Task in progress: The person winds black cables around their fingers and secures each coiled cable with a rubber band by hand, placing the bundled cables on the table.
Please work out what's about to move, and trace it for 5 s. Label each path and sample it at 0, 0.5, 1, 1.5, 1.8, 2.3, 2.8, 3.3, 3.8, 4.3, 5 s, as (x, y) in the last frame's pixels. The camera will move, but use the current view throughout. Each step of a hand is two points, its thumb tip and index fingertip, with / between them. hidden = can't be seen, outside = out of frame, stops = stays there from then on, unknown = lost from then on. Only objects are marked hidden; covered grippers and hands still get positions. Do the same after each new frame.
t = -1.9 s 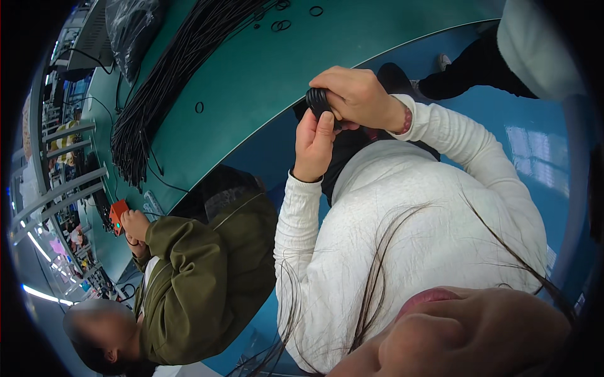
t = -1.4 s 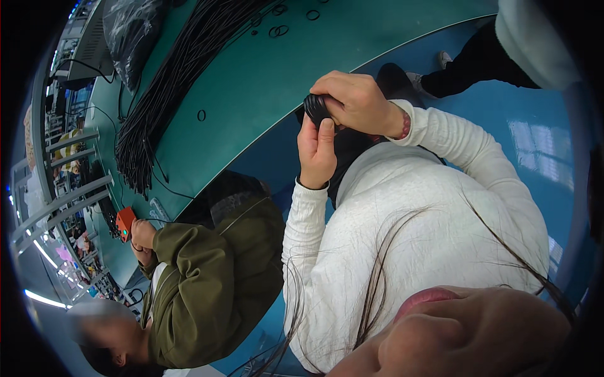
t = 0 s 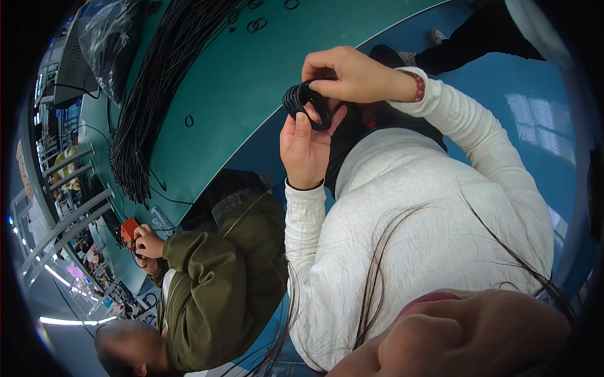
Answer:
black cable: (306, 105) (304, 103) (307, 103) (302, 103) (305, 105) (312, 102) (303, 103) (257, 80) (273, 74) (277, 78) (328, 79)
black rubber band: (292, 4) (292, 4) (292, 4) (292, 4) (292, 4) (292, 4) (292, 4) (284, 51) (301, 70) (305, 75) (322, 86)
left hand: (297, 114)/(312, 111) (301, 114)/(316, 113) (313, 115)/(324, 109) (309, 113)/(316, 107) (314, 114)/(320, 104) (330, 113)/(335, 106) (320, 111)/(329, 106) (271, 83)/(278, 80) (278, 76)/(288, 72) (271, 81)/(282, 79) (333, 92)/(339, 91)
right hand: (315, 87)/(311, 81) (312, 85)/(309, 80) (314, 93)/(306, 83) (320, 91)/(310, 82) (322, 94)/(316, 86) (303, 119)/(289, 103) (299, 91)/(279, 80) (292, 48)/(295, 49) (311, 67)/(315, 71) (319, 64)/(321, 74) (340, 92)/(307, 69)

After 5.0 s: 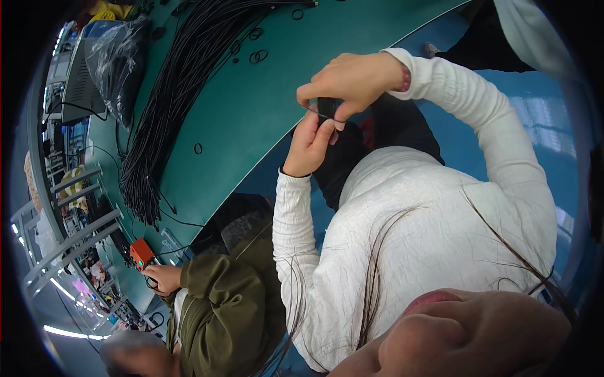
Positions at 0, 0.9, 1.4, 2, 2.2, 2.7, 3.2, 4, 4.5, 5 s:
black cable: (327, 107) (308, 106) (311, 108) (304, 107) (307, 105) (303, 99) (311, 107) (310, 102) stops
black rubber band: (322, 115) (306, 103) (308, 106) (303, 102) (305, 102) (303, 98) (309, 104) hidden hidden hidden
left hand: (332, 120)/(338, 118) (298, 113)/(315, 108) (303, 112)/(313, 108) (280, 121)/(293, 121) (295, 115)/(297, 118) (311, 117)/(288, 92) (323, 118)/(294, 103) (305, 120)/(302, 118) (314, 122)/(316, 115) (327, 119)/(329, 105)
right hand: (339, 119)/(307, 99) (310, 94)/(294, 93) (314, 92)/(300, 92) (312, 93)/(297, 94) (312, 89)/(294, 91) (310, 83)/(295, 81) (315, 92)/(303, 91) (311, 86)/(302, 84) (311, 91)/(302, 89) (317, 87)/(308, 86)

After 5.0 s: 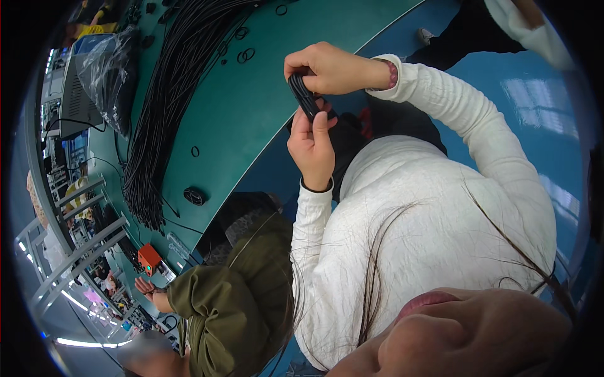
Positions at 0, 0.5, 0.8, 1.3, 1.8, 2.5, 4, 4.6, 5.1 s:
black cable: (304, 97) (307, 90) (308, 99) (323, 89) (324, 79) (312, 89) (313, 31) hidden hidden
left hand: (316, 113)/(319, 99) (307, 109)/(321, 98) (303, 108)/(326, 94) (322, 100)/(324, 96) (328, 97)/(333, 96) (325, 106)/(327, 102) (307, 83)/(309, 70) (175, 103)/(164, 99) (128, 120)/(127, 117)
right hand: (304, 82)/(296, 82) (312, 74)/(302, 73) (311, 83)/(303, 83) (321, 74)/(314, 74) (323, 66)/(315, 65) (313, 74)/(292, 72) (302, 24)/(296, 24) outside (135, 92)/(135, 88)

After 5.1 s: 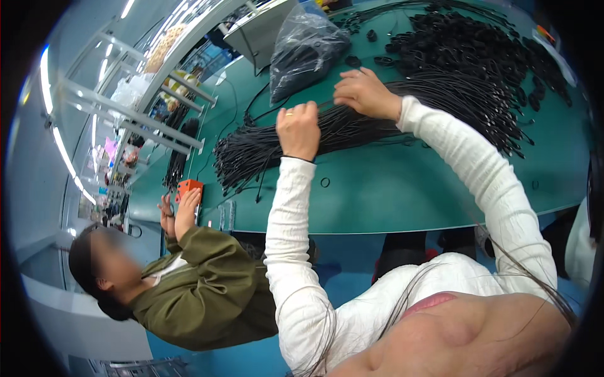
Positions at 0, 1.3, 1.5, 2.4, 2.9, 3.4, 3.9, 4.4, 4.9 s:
black cable: (326, 104) (400, 108) (483, 161) (467, 154) (392, 175) (368, 112) (388, 115) (382, 170) (485, 206)
black cable: hidden hidden (322, 67) (422, 90) (339, 143) (300, 148) (325, 141) (305, 137) hidden
left hand: (312, 110)/(312, 108) (256, 58)/(253, 57) (255, 50)/(253, 52) (408, 68)/(402, 57) (291, 20)/(278, 28) (176, 242)/(174, 217) (291, 214)/(290, 216) (260, 137)/(256, 148) (283, 72)/(293, 60)

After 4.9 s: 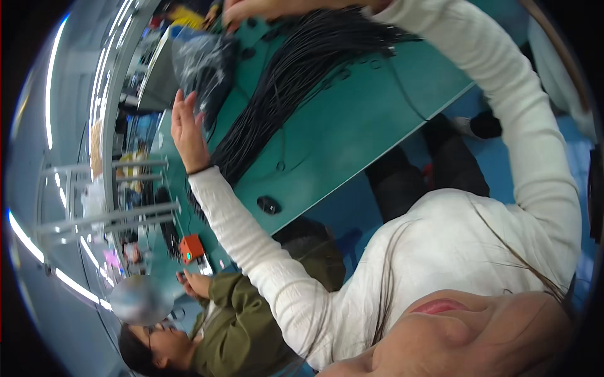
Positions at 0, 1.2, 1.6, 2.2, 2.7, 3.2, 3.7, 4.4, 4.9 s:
black cable: (400, 87) (384, 147) (402, 155) (383, 164) (368, 176) (388, 179) (351, 175) (359, 174) (391, 170)
left hand: (179, 117)/(183, 102) (280, 181)/(291, 147) (392, 158)/(410, 144) (376, 155)/(377, 136) (334, 162)/(362, 135) (385, 174)/(389, 153) (339, 165)/(344, 141) (348, 164)/(353, 140) (397, 169)/(407, 158)
right hand: (221, 24)/(224, 32) (427, 136)/(426, 131) (408, 126)/(408, 121) (426, 173)/(430, 165) (409, 168)/(412, 175) (408, 157)/(410, 151) (439, 194)/(443, 187) (419, 183)/(422, 179) (396, 155)/(394, 153)

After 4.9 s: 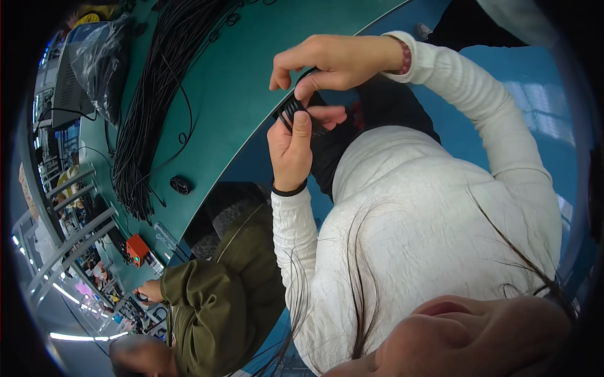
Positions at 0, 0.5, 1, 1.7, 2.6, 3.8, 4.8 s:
black cable: (297, 114) (298, 109) (299, 95) (302, 88) (298, 94) (317, 92) (323, 93)
left hand: (304, 112)/(319, 96) (311, 105)/(323, 98) (313, 100)/(307, 82) (304, 93)/(319, 86) (299, 102)/(315, 101) (301, 92)/(325, 83) (311, 101)/(309, 104)
right hand: (301, 94)/(299, 92) (289, 81)/(269, 110) (286, 104)/(286, 107) (284, 92)/(274, 92) (293, 84)/(267, 78) (296, 91)/(291, 89) (294, 81)/(295, 89)

